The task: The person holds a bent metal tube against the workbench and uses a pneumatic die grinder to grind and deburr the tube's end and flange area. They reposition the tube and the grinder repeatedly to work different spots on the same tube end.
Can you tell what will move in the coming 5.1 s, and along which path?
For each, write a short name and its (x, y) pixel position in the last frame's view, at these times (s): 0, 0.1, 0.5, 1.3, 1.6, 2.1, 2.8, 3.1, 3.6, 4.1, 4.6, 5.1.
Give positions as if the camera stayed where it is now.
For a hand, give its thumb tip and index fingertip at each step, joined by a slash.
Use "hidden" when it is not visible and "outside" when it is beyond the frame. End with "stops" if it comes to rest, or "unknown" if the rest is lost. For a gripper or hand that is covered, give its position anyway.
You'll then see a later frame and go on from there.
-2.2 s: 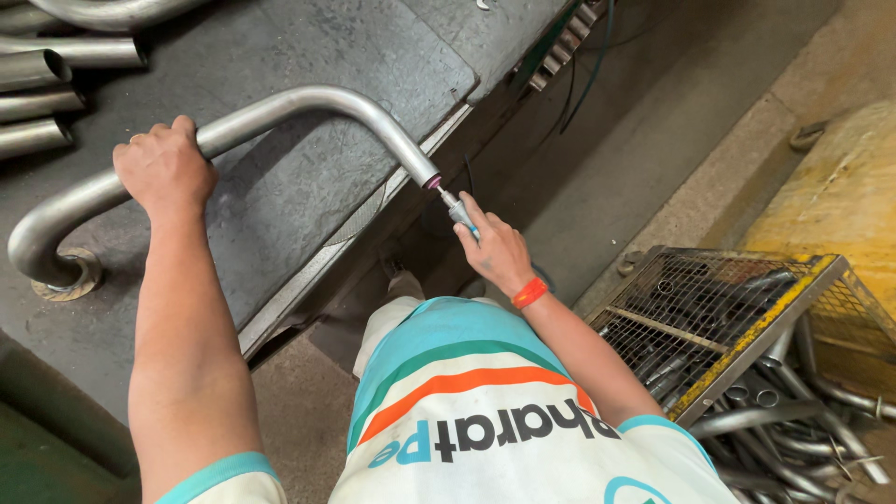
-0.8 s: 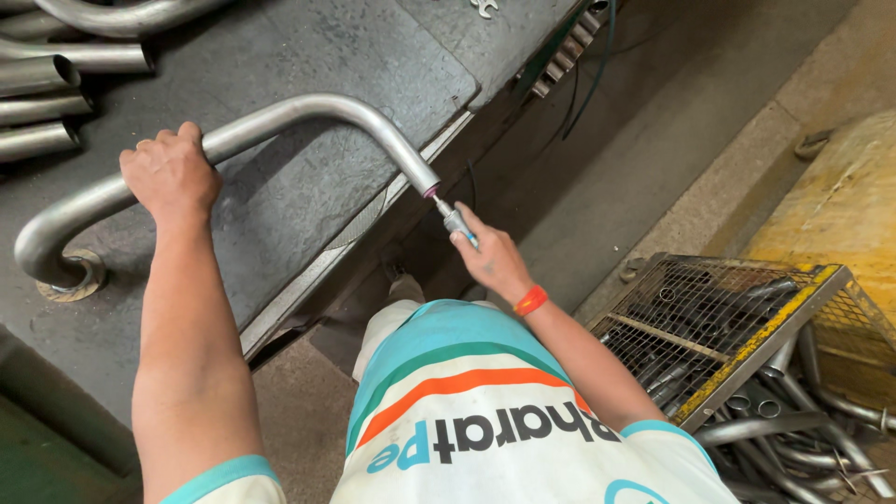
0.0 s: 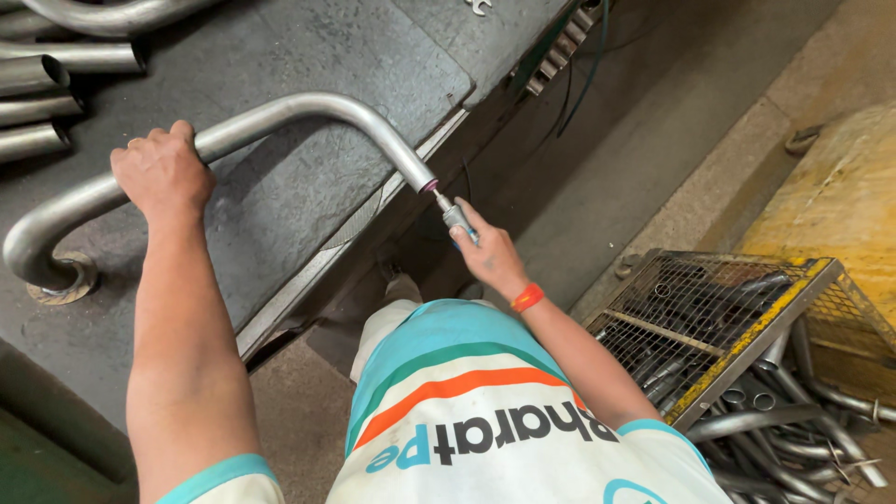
pneumatic die grinder with pink stone: (456, 220) (452, 222) (455, 220) (456, 220) (453, 222) (454, 223) (475, 223) (461, 232) (454, 222) (456, 224) (458, 219) (449, 232)
right hand: (455, 230)/(460, 199) (453, 231)/(458, 199) (457, 230)/(462, 199) (454, 232)/(456, 203) (452, 232)/(457, 200) (455, 232)/(460, 198) (472, 237)/(481, 203) (461, 243)/(464, 208) (453, 234)/(457, 196) (455, 232)/(457, 207) (459, 232)/(462, 197) (450, 241)/(450, 209)

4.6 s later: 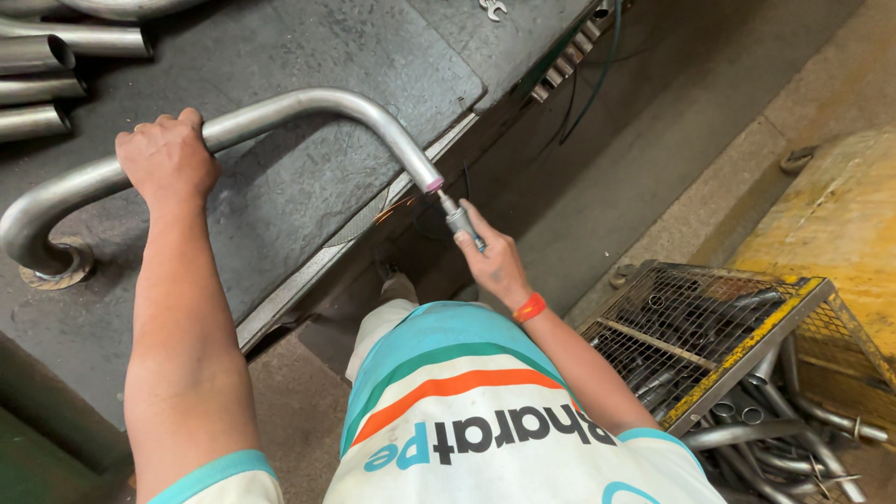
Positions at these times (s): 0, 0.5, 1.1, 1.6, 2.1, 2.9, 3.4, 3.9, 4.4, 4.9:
bent steel tube with flange: (234, 127) (234, 128) (234, 127) (235, 127) (235, 126) (234, 124) (207, 118) (188, 106) (293, 178) (557, 308)
pneumatic die grinder with pink stone: (459, 221) (449, 234) (466, 218) (457, 227) (451, 233) (486, 182) (365, 52) (338, 30) stops
left hand: (189, 150)/(190, 143) (191, 150)/(191, 141) (191, 150)/(192, 141) (193, 149)/(193, 140) (192, 149)/(192, 142) (188, 141)/(188, 142) (156, 128)/(158, 141) unknown
right hand: (460, 235)/(465, 200) (451, 244)/(452, 211) (465, 229)/(468, 203) (459, 238)/(462, 203) (452, 238)/(454, 208) (478, 188)/(492, 163) (356, 64)/(383, 16) (352, 161)/(374, 130) (418, 254)/(441, 246) (544, 461)/(558, 437)

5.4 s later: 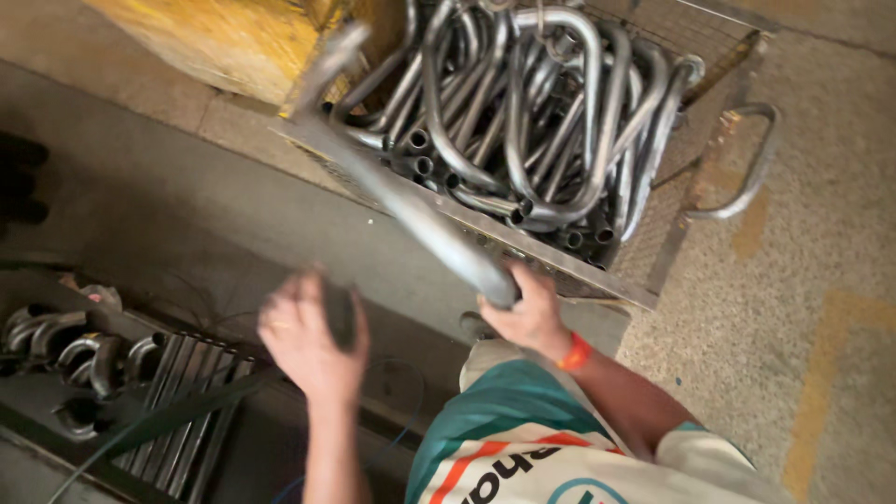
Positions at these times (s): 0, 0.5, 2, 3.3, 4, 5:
bent steel tube with flange: (413, 213) (368, 36) hidden hidden hidden hidden
left hand: (351, 297)/(318, 273) (393, 436)/(374, 433) outside outside outside outside
right hand: (486, 294)/(501, 265) (383, 97)/(405, 34) outside/(338, 492) outside outside outside

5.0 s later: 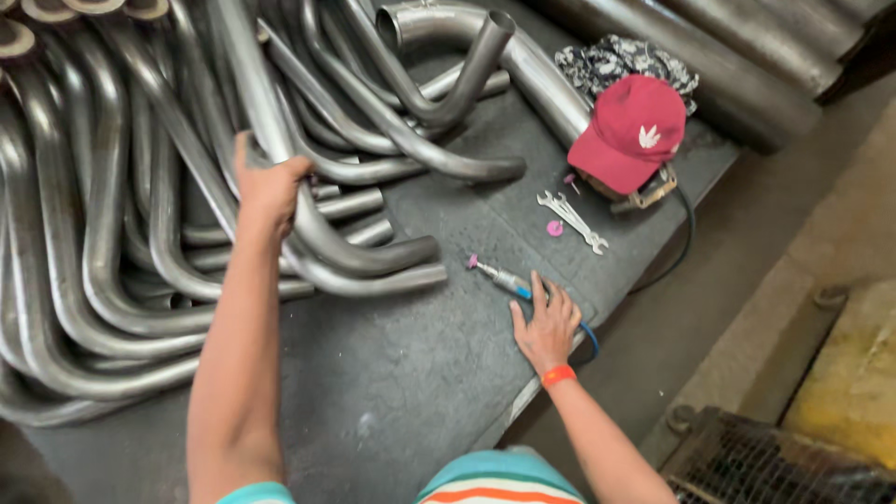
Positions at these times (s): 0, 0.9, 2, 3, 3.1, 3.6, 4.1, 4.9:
pneumatic die grinder with pink stone: (511, 283) (615, 375) (604, 462) (594, 460) (595, 458) (598, 459) (584, 454) (575, 445)
bent steel tube with flange: (266, 119) (385, 419) (409, 430) (401, 416) stops
left hand: (306, 163)/(264, 127) outside/(342, 443) (383, 455)/(385, 457) (375, 448)/(376, 442) stops
right hand: (514, 302)/(536, 271) (631, 422)/(648, 406) outside/(661, 498) outside/(658, 499) outside/(662, 499) outside/(658, 500) outside/(640, 492) outside/(625, 478)

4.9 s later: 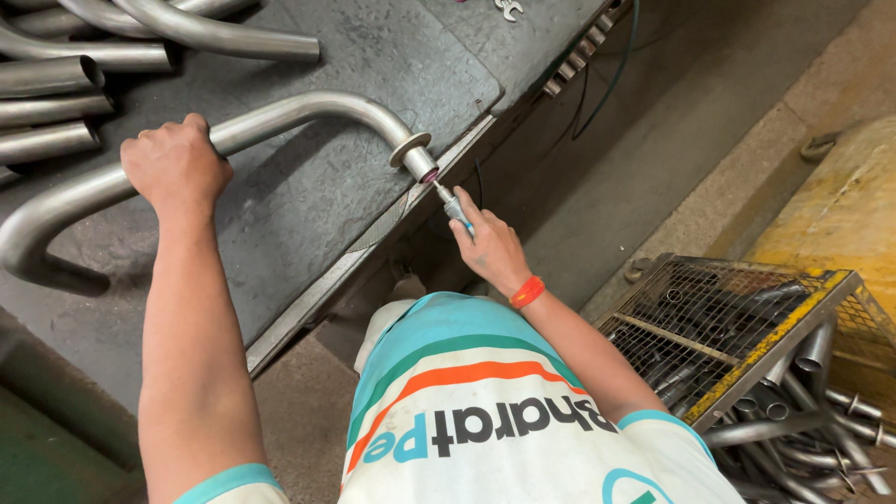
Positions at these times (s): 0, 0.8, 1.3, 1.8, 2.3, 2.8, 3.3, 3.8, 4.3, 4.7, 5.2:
pneumatic die grinder with pink stone: (456, 211) (456, 210) (457, 211) (455, 215) (453, 215) (456, 213) (456, 213) (458, 212) (460, 225) (444, 226) (461, 203)
right hand: (455, 224)/(458, 186) (453, 223)/(456, 185) (454, 223)/(458, 188) (455, 223)/(459, 188) (455, 224)/(458, 192) (456, 224)/(459, 192) (454, 224)/(458, 188) (455, 224)/(458, 189) (458, 241)/(462, 202) (446, 241)/(443, 202) (461, 214)/(466, 177)

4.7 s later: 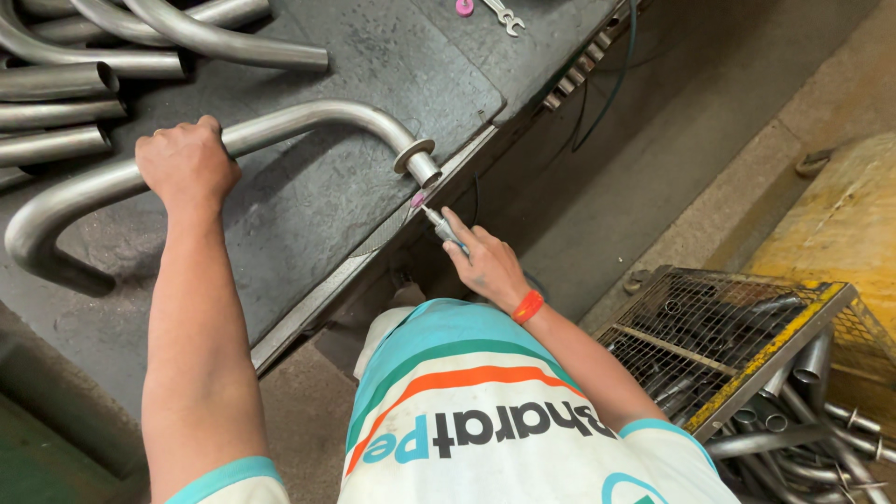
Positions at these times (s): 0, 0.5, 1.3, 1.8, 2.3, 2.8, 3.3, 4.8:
pneumatic die grinder with pink stone: (447, 231) (464, 209) (467, 208) (453, 220) (447, 227) (467, 211) (473, 211) (435, 196)
left hand: (209, 156)/(208, 150) (209, 161)/(209, 153) (214, 162)/(210, 151) (215, 161)/(212, 147) (212, 159)/(211, 152) (217, 161)/(212, 147) (211, 158)/(211, 151) (197, 162)/(188, 162)
right hand: (448, 246)/(446, 208) (463, 219)/(469, 184) (467, 216)/(472, 184) (455, 232)/(457, 195) (450, 234)/(450, 204) (464, 222)/(468, 192) (473, 224)/(479, 194) (430, 201)/(436, 197)

